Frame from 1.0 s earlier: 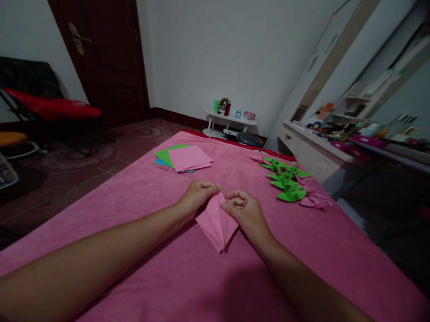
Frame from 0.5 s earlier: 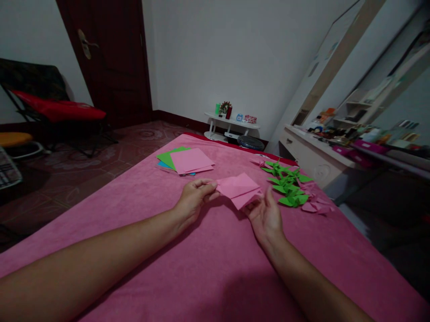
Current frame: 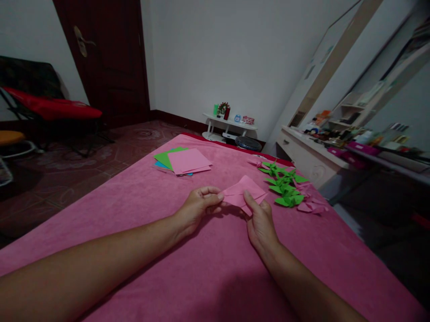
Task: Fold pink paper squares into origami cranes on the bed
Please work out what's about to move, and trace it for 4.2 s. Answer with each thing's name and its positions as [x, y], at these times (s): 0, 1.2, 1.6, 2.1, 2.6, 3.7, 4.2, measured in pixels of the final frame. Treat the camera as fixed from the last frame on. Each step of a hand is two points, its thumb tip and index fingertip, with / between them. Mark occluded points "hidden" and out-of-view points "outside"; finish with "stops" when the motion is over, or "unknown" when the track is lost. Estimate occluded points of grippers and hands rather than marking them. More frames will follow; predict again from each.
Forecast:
left hand: [224, 197]/[220, 195] [229, 207]/[223, 215] [226, 202]/[225, 211] [222, 196]/[222, 199] [220, 194]/[219, 189] [227, 202]/[228, 216] [231, 197]/[228, 199]
right hand: [245, 191]/[243, 190] [246, 193]/[245, 191] [251, 191]/[251, 189] [245, 194]/[244, 192] [247, 193]/[247, 187] [243, 196]/[245, 199] [245, 190]/[245, 191]

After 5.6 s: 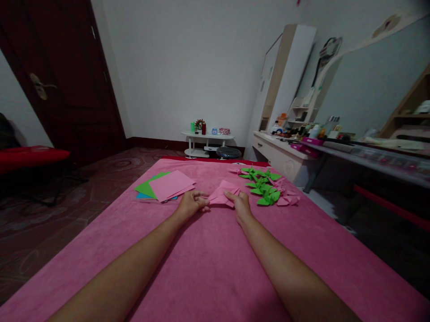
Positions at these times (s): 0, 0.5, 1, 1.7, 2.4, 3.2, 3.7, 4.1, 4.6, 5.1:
partly folded pink origami paper: [223, 192] [222, 194] [220, 195] [215, 199] [218, 201] [220, 204] [218, 206] [215, 206] [213, 202] [210, 200]
left hand: [214, 202]/[210, 198] [212, 205]/[209, 209] [220, 203]/[217, 204] [216, 201]/[217, 202] [220, 204]/[217, 205] [221, 206]/[218, 208] [215, 198]/[207, 211] [221, 210]/[218, 209] [216, 204]/[219, 202] [216, 201]/[213, 202]
right hand: [226, 192]/[226, 191] [225, 192]/[225, 191] [220, 195]/[219, 195] [220, 192]/[219, 197] [224, 190]/[224, 198] [228, 190]/[229, 199] [227, 189]/[232, 201] [227, 187]/[224, 198] [220, 193]/[219, 197] [219, 194]/[221, 191]

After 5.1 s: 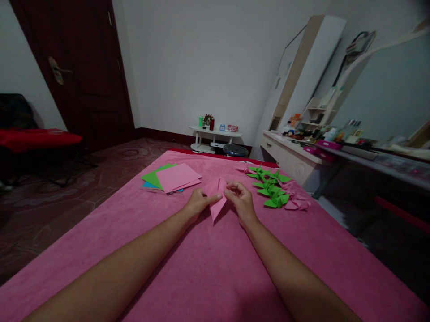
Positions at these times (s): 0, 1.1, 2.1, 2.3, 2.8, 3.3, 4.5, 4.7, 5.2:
partly folded pink origami paper: [216, 196] [215, 201] [226, 197] [224, 197] [222, 206] [221, 193] [217, 205] [217, 204] [219, 194]
left hand: [223, 197]/[220, 199] [220, 193]/[219, 195] [225, 208]/[223, 208] [219, 200]/[217, 202] [211, 204]/[206, 204] [208, 185]/[203, 186] [220, 199]/[216, 200] [220, 196]/[215, 198] [215, 194]/[213, 195]
right hand: [226, 191]/[228, 188] [222, 194]/[226, 193] [234, 188]/[236, 193] [233, 192]/[234, 196] [232, 206]/[235, 208] [232, 195]/[235, 199] [221, 196]/[224, 200] [221, 196]/[226, 198] [231, 190]/[230, 193]

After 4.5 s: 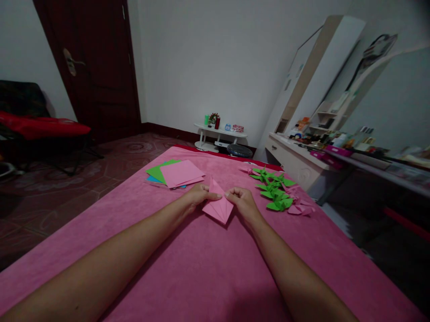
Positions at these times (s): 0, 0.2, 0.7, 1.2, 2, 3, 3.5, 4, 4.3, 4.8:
partly folded pink origami paper: [219, 203] [220, 202] [222, 193] [222, 195] [221, 200] [219, 209] [220, 205] stops
left hand: [223, 198]/[219, 198] [223, 195]/[218, 196] [219, 192]/[216, 193] [218, 185]/[216, 193] [221, 195]/[217, 197] [218, 205]/[221, 205] [215, 205]/[220, 204] unknown
right hand: [224, 194]/[227, 199] [224, 194]/[228, 197] [234, 190]/[233, 193] [231, 192]/[233, 195] [227, 196]/[231, 202] [226, 206]/[219, 208] [225, 224]/[212, 212] [225, 228]/[215, 217] stops

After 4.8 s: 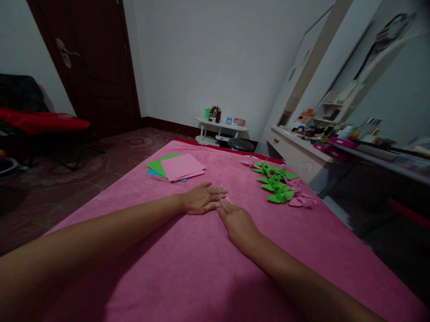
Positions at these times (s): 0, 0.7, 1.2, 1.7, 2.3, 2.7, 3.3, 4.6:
partly folded pink origami paper: [222, 197] [222, 198] [220, 197] [222, 199] [221, 199] [219, 201] [221, 184] [224, 189]
left hand: [220, 205]/[230, 197] [221, 202]/[228, 190] [222, 195]/[227, 186] [216, 202]/[231, 192] [221, 193]/[224, 184] [220, 193]/[223, 181] [219, 182]/[214, 168] [216, 187]/[219, 185]
right hand: [225, 217]/[215, 208] [227, 218]/[214, 207] [226, 218]/[215, 205] [227, 218]/[215, 205] [231, 212]/[217, 203] [227, 201]/[230, 200] [229, 183]/[233, 184] [232, 186]/[229, 184]

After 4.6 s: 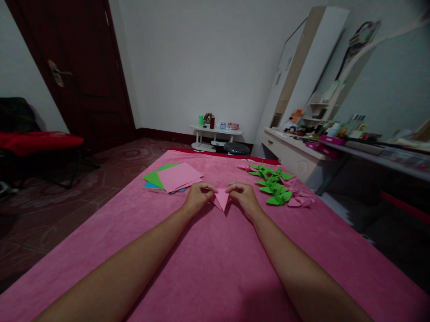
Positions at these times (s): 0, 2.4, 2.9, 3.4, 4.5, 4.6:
partly folded pink origami paper: [222, 197] [221, 195] [217, 192] [221, 202] [218, 183] [217, 183]
left hand: [214, 195]/[217, 193] [216, 192]/[214, 188] [218, 188]/[216, 189] [222, 196]/[221, 195] [212, 184]/[207, 173] [210, 183]/[206, 172]

